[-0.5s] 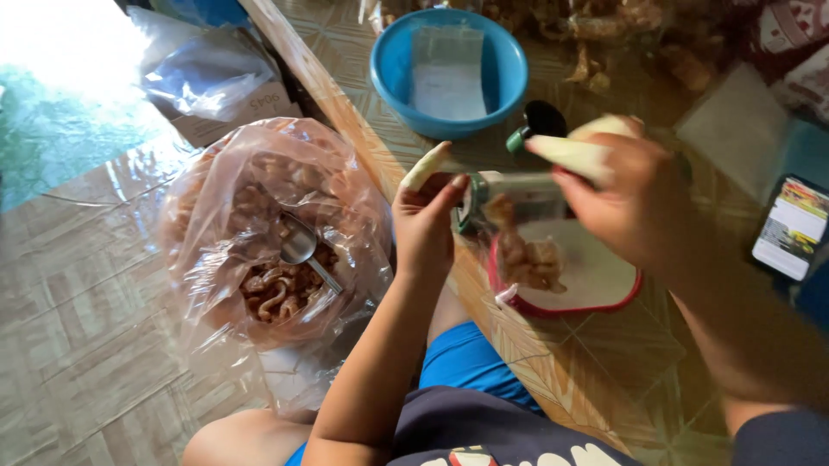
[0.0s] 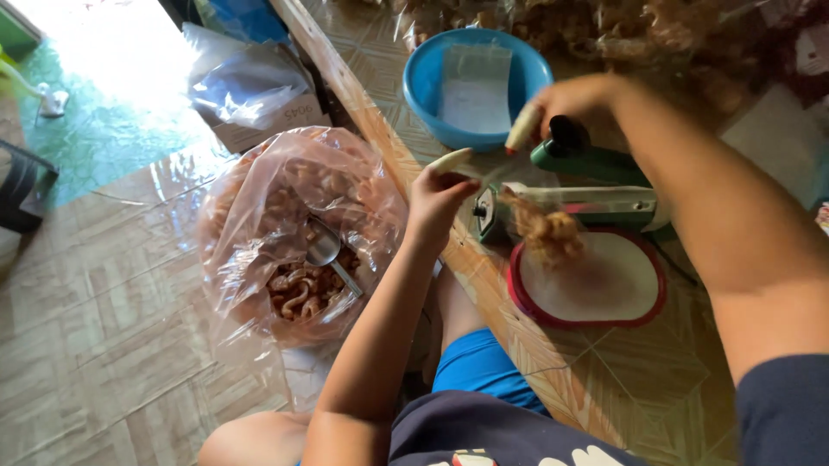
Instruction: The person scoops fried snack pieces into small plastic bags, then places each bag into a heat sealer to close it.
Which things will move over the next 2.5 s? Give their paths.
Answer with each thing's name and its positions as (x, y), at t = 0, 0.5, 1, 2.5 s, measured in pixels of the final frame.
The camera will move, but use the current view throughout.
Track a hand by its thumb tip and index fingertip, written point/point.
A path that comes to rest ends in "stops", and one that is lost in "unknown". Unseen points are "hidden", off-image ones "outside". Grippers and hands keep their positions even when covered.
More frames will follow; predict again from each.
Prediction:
small clear bag of fried snacks: (547, 227) (594, 245) (590, 251) (598, 260)
green heat sealer lever with black knob: (589, 158) (589, 158) (583, 178) (607, 181)
left hand: (474, 187)/(467, 160) (536, 146)/(545, 150) (503, 148)/(514, 140) (635, 95)/(588, 118)
right hand: (544, 144)/(519, 145) (602, 172)/(581, 171) (585, 163)/(587, 168) (625, 286)/(612, 243)

